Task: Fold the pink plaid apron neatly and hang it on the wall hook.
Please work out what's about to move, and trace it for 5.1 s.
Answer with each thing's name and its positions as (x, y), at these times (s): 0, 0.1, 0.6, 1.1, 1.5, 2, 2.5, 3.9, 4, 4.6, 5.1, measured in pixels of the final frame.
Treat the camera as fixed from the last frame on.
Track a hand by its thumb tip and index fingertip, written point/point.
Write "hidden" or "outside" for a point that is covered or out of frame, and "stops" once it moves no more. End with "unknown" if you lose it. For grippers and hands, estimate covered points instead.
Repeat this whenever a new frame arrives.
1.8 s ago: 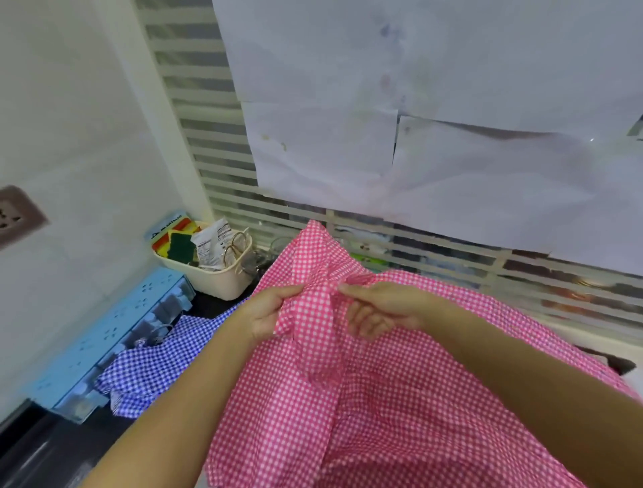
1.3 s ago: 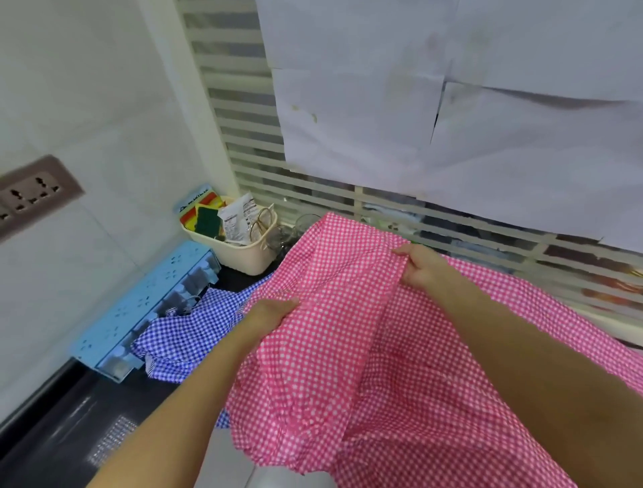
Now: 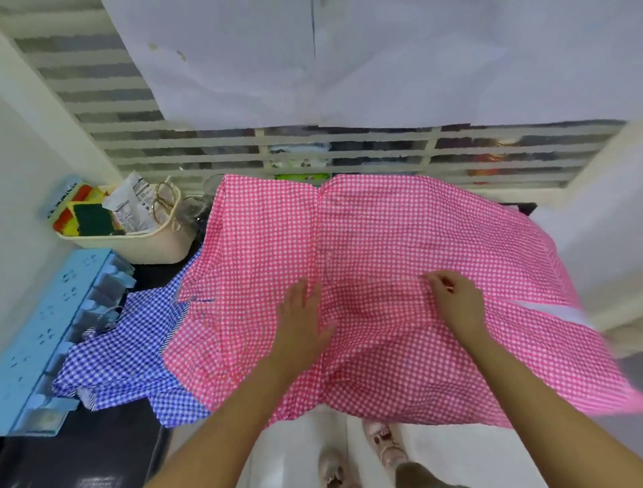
pink plaid apron with bear print: (372, 297) (379, 297) (356, 306) (373, 299) (392, 308) (420, 291) (442, 296) (374, 313) (353, 316) (318, 331) (302, 302)
left hand: (339, 316)/(312, 276) (363, 338)/(333, 289) (423, 311)/(427, 281) (453, 296)/(449, 294) (430, 278)/(426, 270) (578, 337)/(547, 294) (573, 341)/(549, 297) (367, 263)/(377, 263) (323, 266)/(328, 260) (238, 298)/(240, 300) (210, 273)/(218, 275)
right hand: (428, 276)/(426, 278) (475, 293)/(472, 295) (558, 372)/(570, 343) (540, 363)/(539, 325) outside/(639, 321) (571, 295)/(583, 304) (582, 294)/(551, 308) (459, 386)/(446, 376) (429, 390)/(425, 394) (340, 262)/(339, 220) (281, 157)/(290, 169)

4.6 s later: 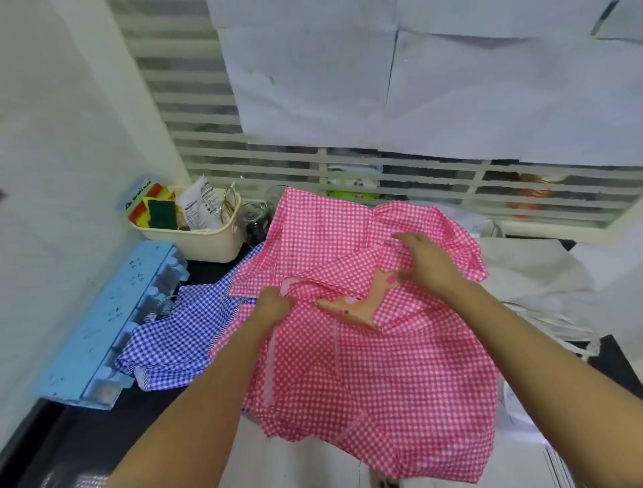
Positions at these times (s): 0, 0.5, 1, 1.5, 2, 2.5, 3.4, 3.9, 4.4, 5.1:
pink plaid apron with bear print: (367, 337) (356, 307) (342, 302) (348, 298) (351, 291) (349, 300) (343, 317) (342, 319) (354, 313) (462, 304)
left hand: (291, 299)/(292, 302) (269, 272)/(275, 275) (230, 276)/(236, 290) (237, 269)/(244, 283) (242, 240)/(251, 246) (243, 234)/(248, 248) (228, 352)/(225, 364) (223, 355)/(222, 364) (269, 331)/(225, 328) (338, 328)/(320, 330)
right hand: (394, 274)/(394, 235) (352, 173)/(358, 185) (401, 226)/(407, 218) (438, 198)/(451, 196) (424, 182)/(433, 190) (334, 272)/(331, 233) (388, 309)/(408, 275) (419, 283)/(429, 287) (425, 229)/(426, 227) (575, 265)/(578, 268)

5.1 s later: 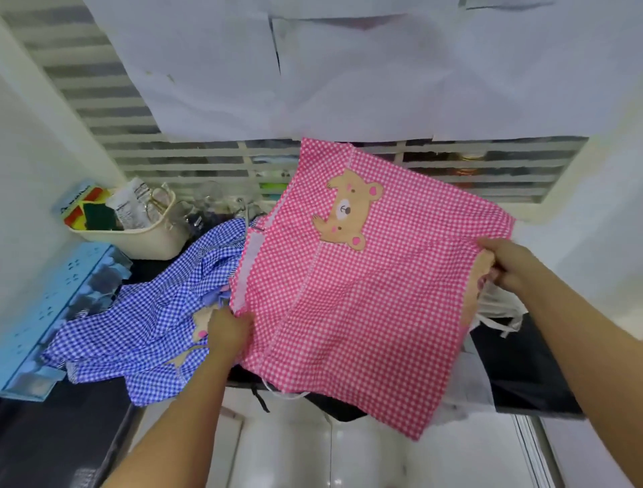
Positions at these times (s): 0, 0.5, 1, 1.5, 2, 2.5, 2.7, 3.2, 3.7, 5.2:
pink plaid apron with bear print: (367, 287) (331, 286) (330, 289) (343, 297) (333, 302) (298, 261) (287, 251) (289, 242) (311, 265) (314, 267)
left hand: (252, 316)/(238, 319) (257, 261)/(241, 241) (370, 388)/(342, 353) (312, 409)/(321, 396) (219, 370)/(229, 378) (188, 283)/(184, 288) (194, 275)/(193, 284) (303, 231)/(298, 198) (327, 250)/(327, 250) (272, 256)/(261, 244)
right hand: (474, 241)/(475, 244) (419, 309)/(418, 305) (410, 317)/(406, 317) (493, 317)/(497, 309) (470, 250)/(458, 254) (372, 174)/(363, 160) (334, 160)/(328, 139) (331, 170)/(321, 167) (371, 208)/(369, 215) (400, 209)/(397, 223)

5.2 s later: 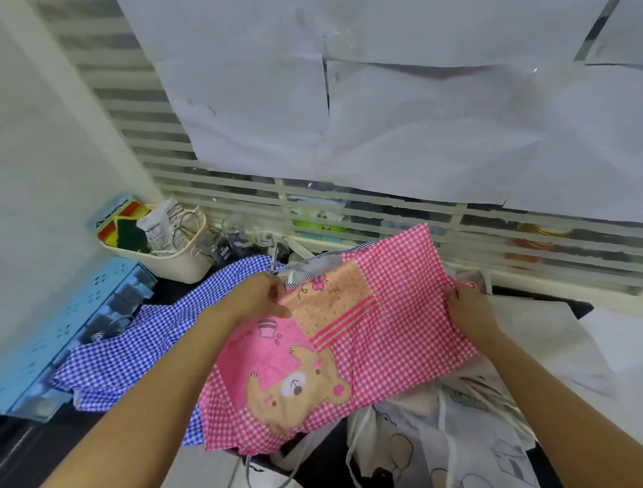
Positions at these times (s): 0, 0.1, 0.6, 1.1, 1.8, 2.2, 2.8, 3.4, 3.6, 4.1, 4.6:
pink plaid apron with bear print: (337, 337) (340, 334) (338, 325) (344, 326) (346, 330) (349, 328) (337, 346) (334, 340) (331, 343) (387, 383) (380, 388)
left hand: (291, 317)/(281, 302) (285, 312)/(274, 292) (265, 275)/(257, 290) (252, 316)/(241, 323) (272, 439)/(262, 448) (261, 441)/(248, 454) (271, 371)/(245, 339) (367, 313)/(324, 275) (366, 309)/(325, 273) (477, 341)/(446, 296) (500, 359)/(474, 312)
right hand: (449, 282)/(442, 295) (449, 282)/(443, 293) (453, 280)/(453, 287) (382, 394)/(354, 332) (352, 386)/(352, 322) (380, 361)/(354, 319) (372, 395)/(367, 331) (438, 319)/(456, 314) (422, 318)/(439, 308) (507, 362)/(507, 356) (502, 424)/(518, 396)

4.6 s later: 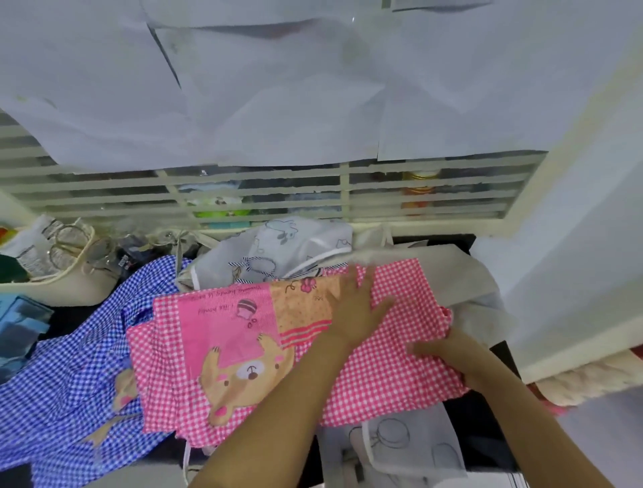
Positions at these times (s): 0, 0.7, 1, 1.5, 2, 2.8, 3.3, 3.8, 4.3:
pink plaid apron with bear print: (296, 352) (212, 366) (211, 387) (194, 382) (192, 397) (226, 362) (302, 190) (344, 360) (344, 357)
left hand: (396, 297)/(372, 261) (129, 349)/(180, 348) (158, 382)/(167, 373) (141, 349)/(150, 354) (139, 408)/(171, 382) (194, 352)/(208, 330) (260, 212)/(282, 197) (342, 417)/(365, 390) (348, 395)/(351, 388)
right hand: (397, 351)/(417, 324) (157, 368)/(174, 327) (132, 446)/(151, 385) (224, 389)/(268, 341) (209, 379)/(227, 357) (313, 348)/(324, 323) (376, 304)/(404, 242) (356, 393)/(360, 334) (358, 418)/(346, 386)

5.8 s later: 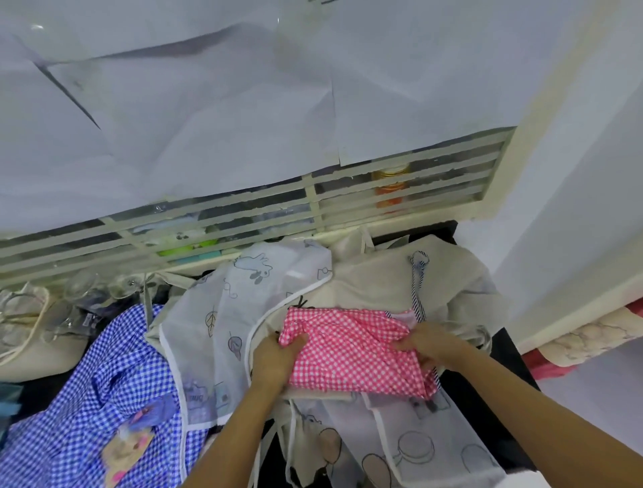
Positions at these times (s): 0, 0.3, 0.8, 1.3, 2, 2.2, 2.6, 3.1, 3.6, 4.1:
pink plaid apron with bear print: (354, 352) (353, 351) (362, 326) (345, 360) (392, 382) (396, 388) (401, 381) (403, 374) (406, 370) (408, 349)
left hand: (306, 333)/(295, 339) (312, 330)/(293, 330) (322, 325)/(320, 323) (319, 363)/(335, 360) (350, 386)/(355, 392) (383, 406)/(369, 360) (396, 382)/(392, 366) (393, 369)/(381, 351) (398, 365)/(392, 339) (396, 325)/(381, 326)
right hand: (385, 345)/(393, 341) (398, 339)/(416, 357) (315, 384)/(321, 320) (344, 417)/(327, 375) (383, 427)/(390, 423) (386, 410)/(407, 390) (402, 396)/(409, 391) (408, 393)/(407, 378) (396, 422)/(400, 385) (429, 354)/(432, 344)

